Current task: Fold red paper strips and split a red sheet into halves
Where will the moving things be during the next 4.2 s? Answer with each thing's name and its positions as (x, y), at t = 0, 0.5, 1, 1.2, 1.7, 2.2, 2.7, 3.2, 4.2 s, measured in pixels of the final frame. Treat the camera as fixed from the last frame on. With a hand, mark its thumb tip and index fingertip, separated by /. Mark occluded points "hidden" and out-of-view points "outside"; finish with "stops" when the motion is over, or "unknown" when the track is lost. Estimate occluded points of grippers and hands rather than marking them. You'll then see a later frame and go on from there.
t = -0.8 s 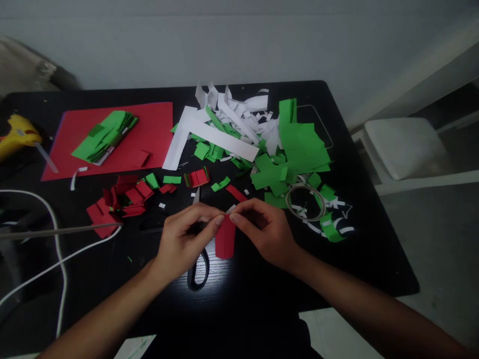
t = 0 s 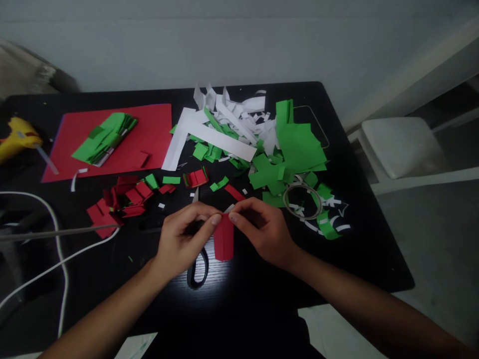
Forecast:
left hand: (217, 217)/(221, 218) (219, 216)/(220, 217) (219, 218)/(221, 221) (215, 217)/(218, 222) (215, 215)/(219, 217) (214, 213)/(222, 212) (216, 214)/(220, 201) (211, 210)/(215, 197) (215, 219)/(219, 205)
right hand: (230, 216)/(231, 216) (232, 214)/(232, 215) (230, 218)/(229, 222) (231, 216)/(230, 220) (231, 213)/(230, 215) (229, 217)/(229, 205) (223, 229)/(223, 206) (224, 241)/(218, 197) (226, 220)/(227, 212)

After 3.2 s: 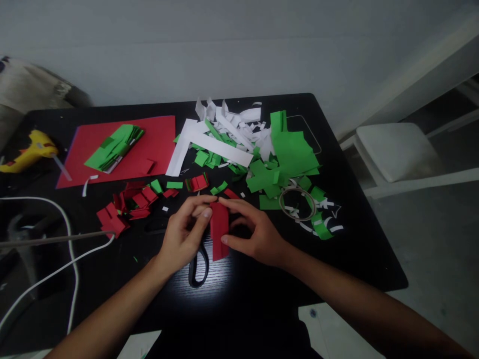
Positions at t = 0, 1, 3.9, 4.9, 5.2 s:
folded red paper strip: (219, 231) (225, 243) (218, 227) (214, 222) (209, 227)
left hand: (211, 211)/(215, 200) (215, 220)/(218, 208) outside (200, 221)/(205, 201) (183, 241)/(193, 234)
right hand: (223, 241)/(217, 200) (225, 221)/(226, 214) (224, 215)/(231, 207) (213, 213)/(217, 204) (213, 213)/(217, 204)

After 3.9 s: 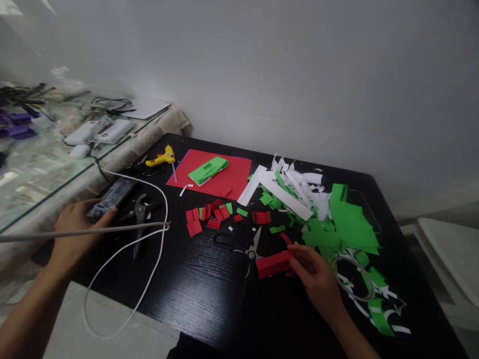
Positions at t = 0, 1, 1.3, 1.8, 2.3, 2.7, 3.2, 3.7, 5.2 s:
folded red paper strip: (275, 263) (280, 257) (277, 260) (266, 262) (279, 272) (279, 275) (269, 265) (266, 259) (262, 241)
left hand: (118, 204)/(103, 203) (272, 251)/(277, 236) (264, 262)/(267, 260) (254, 230)/(257, 231) (269, 253)/(285, 251) (266, 261)/(290, 270) (269, 259)/(276, 260) (269, 254)/(277, 255) (269, 242)/(270, 227)
right hand: (287, 254)/(288, 249) (283, 249)/(278, 242) (282, 249)/(277, 242) (279, 250)/(279, 242) (280, 250)/(278, 246) (278, 249)/(274, 245) (282, 249)/(276, 242) (284, 249)/(278, 244) (278, 251)/(273, 241)

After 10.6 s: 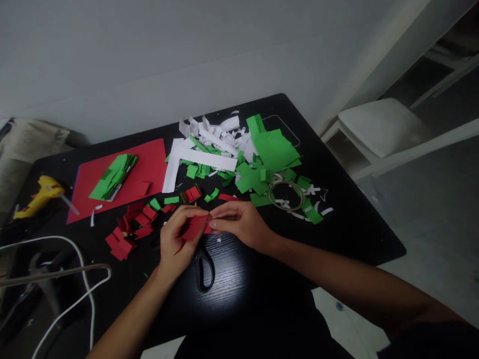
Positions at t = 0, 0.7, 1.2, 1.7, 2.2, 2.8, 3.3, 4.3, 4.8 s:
folded red paper strip: (197, 226) (199, 225) (201, 230) (202, 230) (205, 226) (207, 224) (204, 221) (203, 214) (204, 219)
left hand: (203, 221)/(206, 216) (205, 220)/(206, 214) (207, 222)/(208, 217) (209, 224)/(206, 216) (207, 227)/(211, 217) (212, 230)/(215, 213) (212, 227)/(211, 211) stops
right hand: (206, 227)/(210, 217) (207, 226)/(214, 216) (207, 227)/(213, 215) (213, 222)/(216, 211) (214, 220)/(215, 210) (215, 219)/(215, 208) (213, 215)/(217, 209) (212, 214)/(221, 211) (207, 232)/(212, 213)

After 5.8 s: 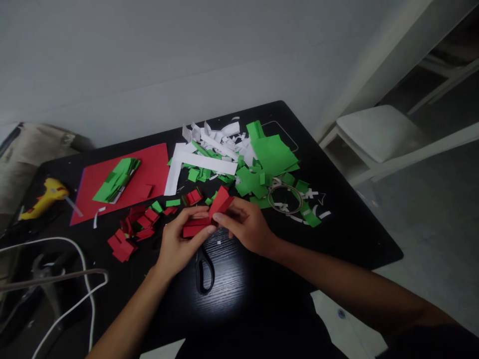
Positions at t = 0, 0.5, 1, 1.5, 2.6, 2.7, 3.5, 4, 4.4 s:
folded red paper strip: (208, 216) (213, 218) (212, 219) (210, 218) (207, 221) (207, 221) (202, 224) (217, 228) (220, 230)
left hand: (215, 226)/(207, 209) (215, 230)/(210, 220) (212, 227)/(210, 227) (212, 226)/(210, 225) (209, 224)/(205, 218) (209, 223)/(204, 217) (205, 222)/(197, 219) (208, 229)/(207, 215) (202, 222)/(209, 212)
right hand: (212, 216)/(213, 213) (219, 205)/(223, 208) (218, 205)/(221, 212) (214, 210)/(218, 213) (213, 216)/(221, 210) (214, 216)/(217, 212) (213, 220)/(211, 220) (215, 218)/(215, 218) (220, 217)/(214, 219)

